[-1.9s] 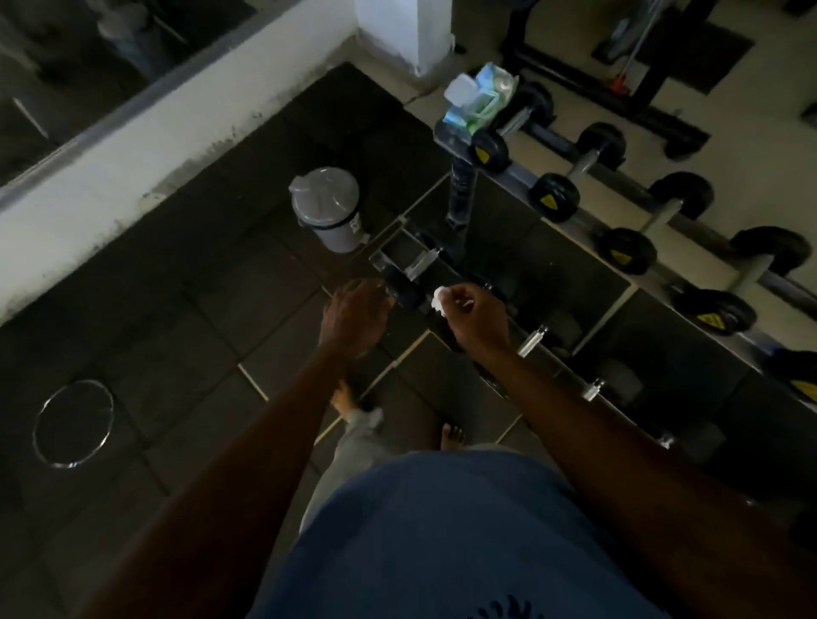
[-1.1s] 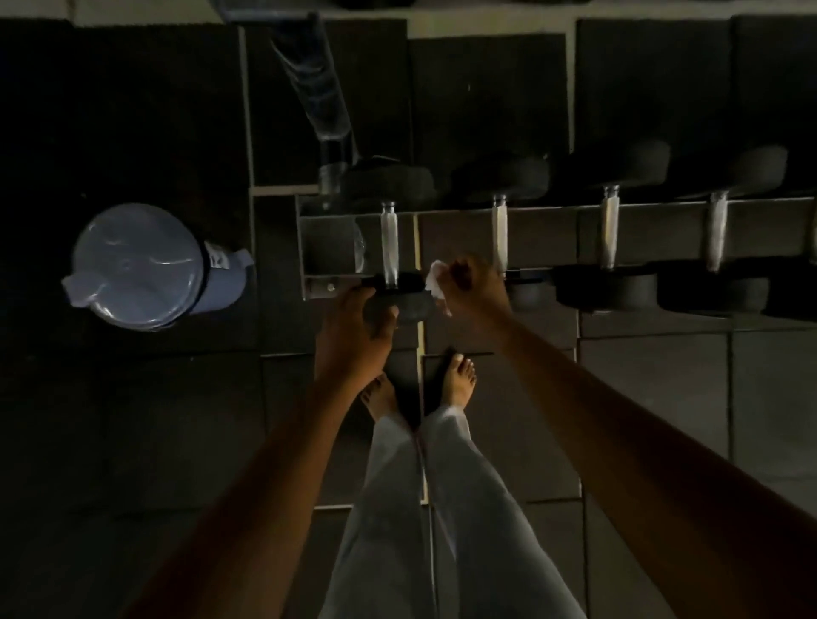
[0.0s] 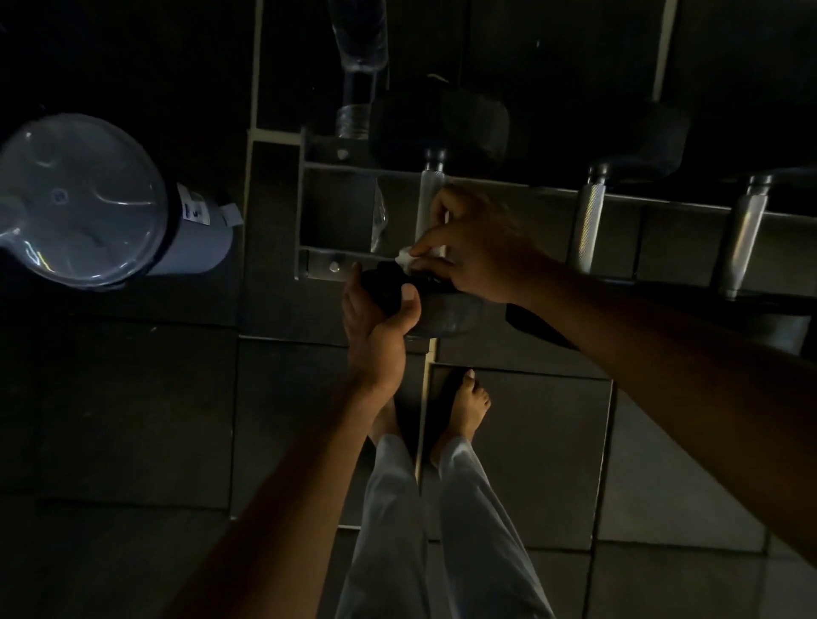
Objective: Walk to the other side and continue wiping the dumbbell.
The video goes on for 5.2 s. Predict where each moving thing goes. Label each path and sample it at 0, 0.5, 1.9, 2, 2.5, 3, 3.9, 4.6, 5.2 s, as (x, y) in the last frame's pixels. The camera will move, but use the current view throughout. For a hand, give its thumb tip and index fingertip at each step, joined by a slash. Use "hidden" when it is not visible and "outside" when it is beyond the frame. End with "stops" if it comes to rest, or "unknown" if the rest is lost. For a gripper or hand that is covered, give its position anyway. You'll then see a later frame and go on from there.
crumpled white wet wipe: (407, 259) (398, 264) (438, 260) (432, 261) (416, 239) (415, 170) (450, 194) (453, 266) (397, 178)
right hand: (416, 267)/(417, 249) (406, 260)/(412, 248) (436, 267)/(436, 258) (433, 269)/(437, 260) (419, 237)/(429, 229) (422, 170)/(427, 170) (445, 177)/(443, 195) (439, 240)/(448, 247) (407, 176)/(403, 170)

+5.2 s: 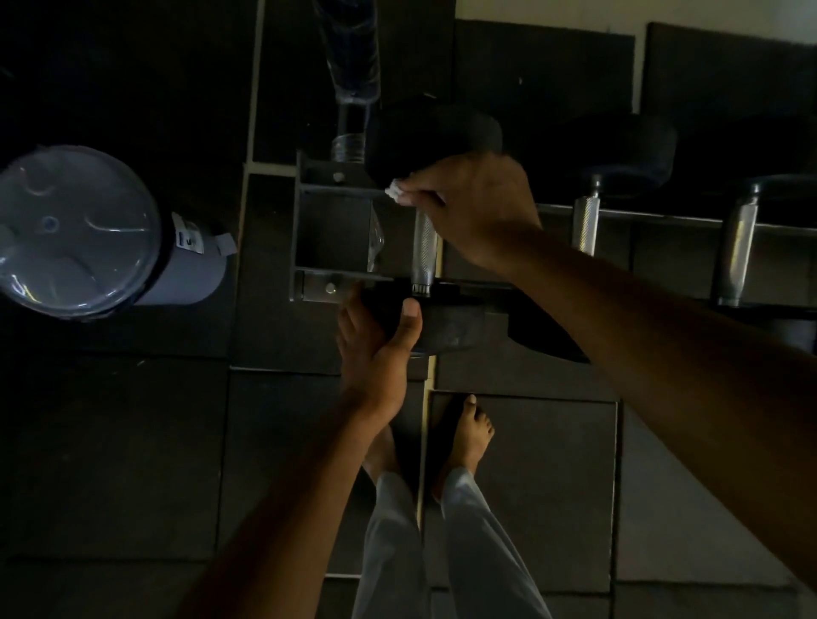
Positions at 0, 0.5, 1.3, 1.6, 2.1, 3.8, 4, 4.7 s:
crumpled white wet wipe: (396, 191) (404, 217) (406, 278) (421, 264) (600, 258) hidden (564, 283) (591, 275)
left hand: (417, 303)/(374, 279) (416, 313)/(374, 284) (409, 326)/(385, 298) (418, 313)/(380, 293) (564, 325)/(549, 288) (623, 310)/(533, 285) stops
right hand: (406, 188)/(401, 184) (422, 212)/(411, 207) (396, 282)/(393, 283) (420, 261)/(419, 254) (610, 253)/(607, 258) (575, 335)/(615, 318) (591, 289)/(588, 284) (584, 288)/(600, 291)

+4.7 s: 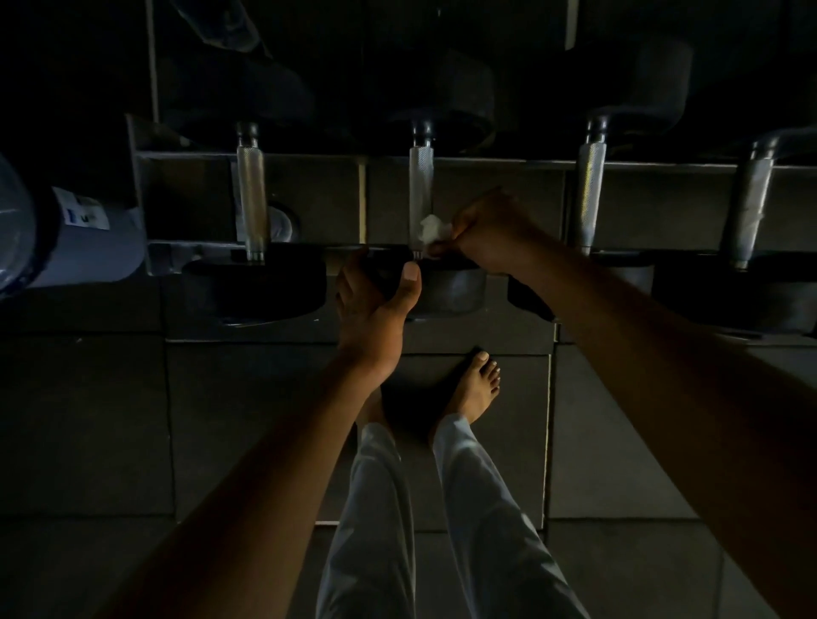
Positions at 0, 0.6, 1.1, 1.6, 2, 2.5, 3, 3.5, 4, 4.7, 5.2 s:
crumpled white wet wipe: (434, 231) (440, 224) (429, 233) (412, 153) (392, 155) (404, 151) (429, 152) (408, 154) (438, 219) (393, 156) (392, 184)
left hand: (417, 266)/(368, 244) (417, 264)/(370, 247) (418, 256)/(372, 247) (414, 269)/(373, 248) (413, 270)/(368, 242) (414, 269)/(371, 246) (416, 270)/(374, 243) (419, 265)/(373, 241) (417, 265)/(372, 241) (415, 271)/(369, 244) (400, 284)/(361, 252)
right hand: (423, 245)/(448, 247) (431, 232)/(433, 230) (418, 248)/(416, 230) (425, 151)/(423, 144) (407, 153)/(409, 142) (421, 147)/(426, 144) (434, 145)/(434, 158) (431, 156)/(426, 167) (434, 222)/(438, 224) (396, 159)/(392, 154) (391, 177)/(402, 176)

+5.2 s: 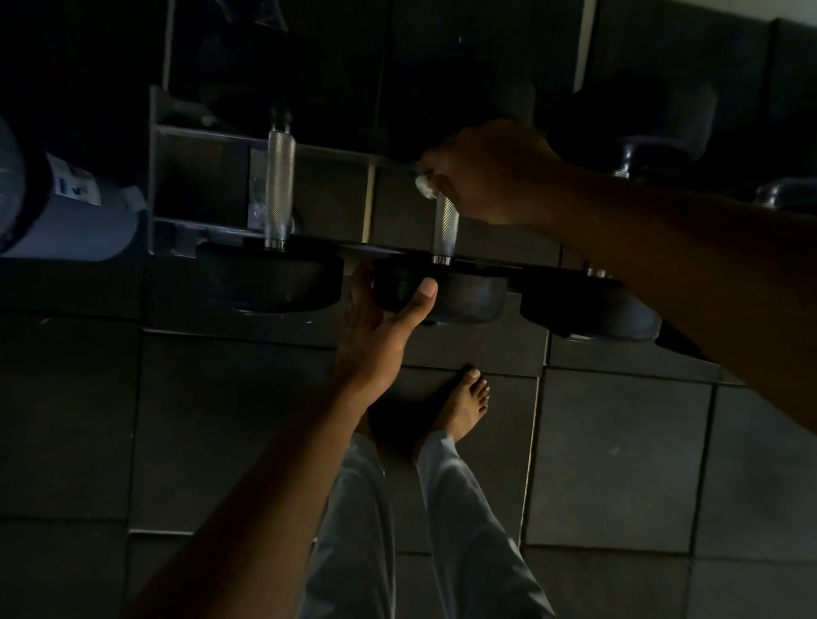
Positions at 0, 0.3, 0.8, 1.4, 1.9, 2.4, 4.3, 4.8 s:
crumpled white wet wipe: (425, 186) (425, 210) (427, 247) (551, 219) (700, 251) (661, 250) (601, 254) (611, 255)
left hand: (432, 284)/(386, 250) (433, 283)/(386, 250) (426, 287)/(390, 257) (485, 286)/(460, 245) (646, 295)/(585, 269) (658, 292)/(563, 258) (621, 331)/(543, 278) (642, 318)/(531, 267)
right hand: (427, 179)/(435, 180) (424, 213)/(424, 209) (464, 294)/(456, 260) (554, 207)/(554, 208) (730, 230)/(710, 229) (668, 243)/(654, 227) (599, 264)/(598, 249) (619, 270)/(610, 260)

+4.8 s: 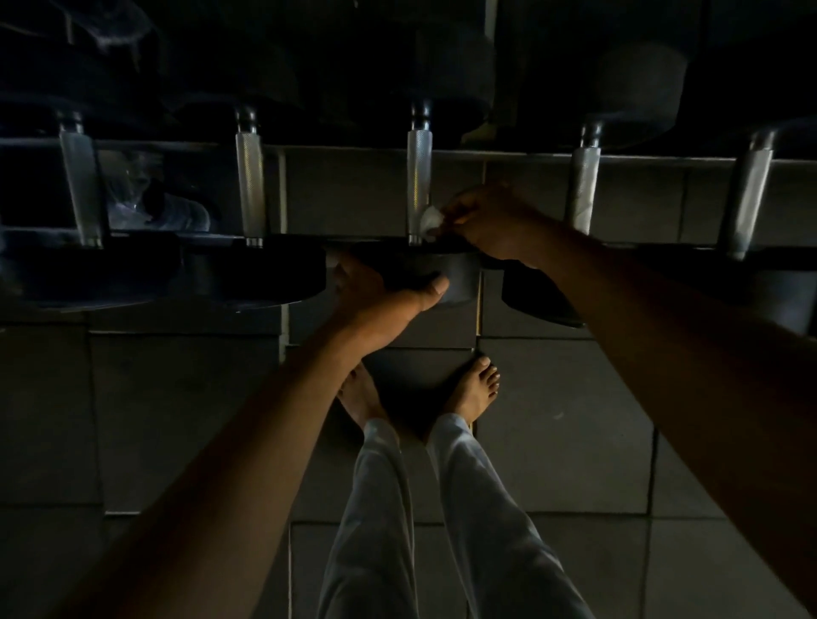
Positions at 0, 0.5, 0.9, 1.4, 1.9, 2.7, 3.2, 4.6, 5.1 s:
crumpled white wet wipe: (431, 219) (440, 226) (422, 216) (406, 168) (391, 134) (442, 134) (443, 137) (381, 150) (391, 183)
left hand: (445, 282)/(356, 239) (448, 287)/(355, 240) (437, 285)/(352, 241) (439, 288)/(349, 241) (442, 287)/(350, 243) (442, 290)/(357, 244) (447, 292)/(356, 241) (442, 290)/(356, 242) (417, 309)/(363, 250)
right hand: (440, 234)/(435, 224) (435, 234)/(436, 222) (417, 230)/(419, 211) (407, 165)/(416, 158) (396, 136)/(401, 130) (438, 134)/(438, 148) (432, 133)/(438, 151) (394, 152)/(389, 144) (407, 183)/(392, 179)

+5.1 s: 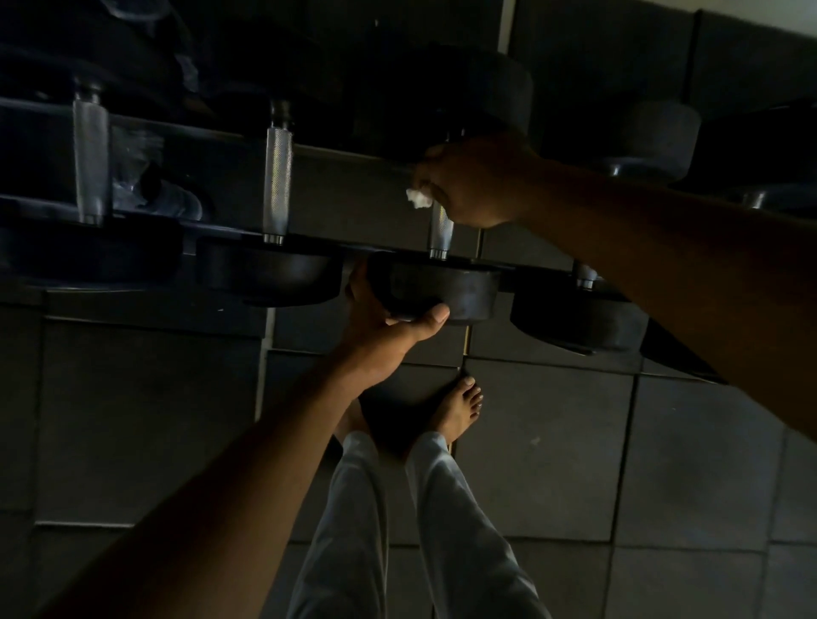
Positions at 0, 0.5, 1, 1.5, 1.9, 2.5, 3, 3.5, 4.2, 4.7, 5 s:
crumpled white wet wipe: (419, 197) (436, 217) (456, 240) (629, 254) (645, 266) (597, 269) (573, 264) (570, 269) (608, 275) (607, 269) (606, 265)
left hand: (434, 323)/(382, 259) (435, 320)/(379, 259) (447, 308)/(382, 249) (588, 322)/(556, 279) (632, 302)/(542, 267) (600, 306)/(522, 275) (607, 308)/(518, 278) stops

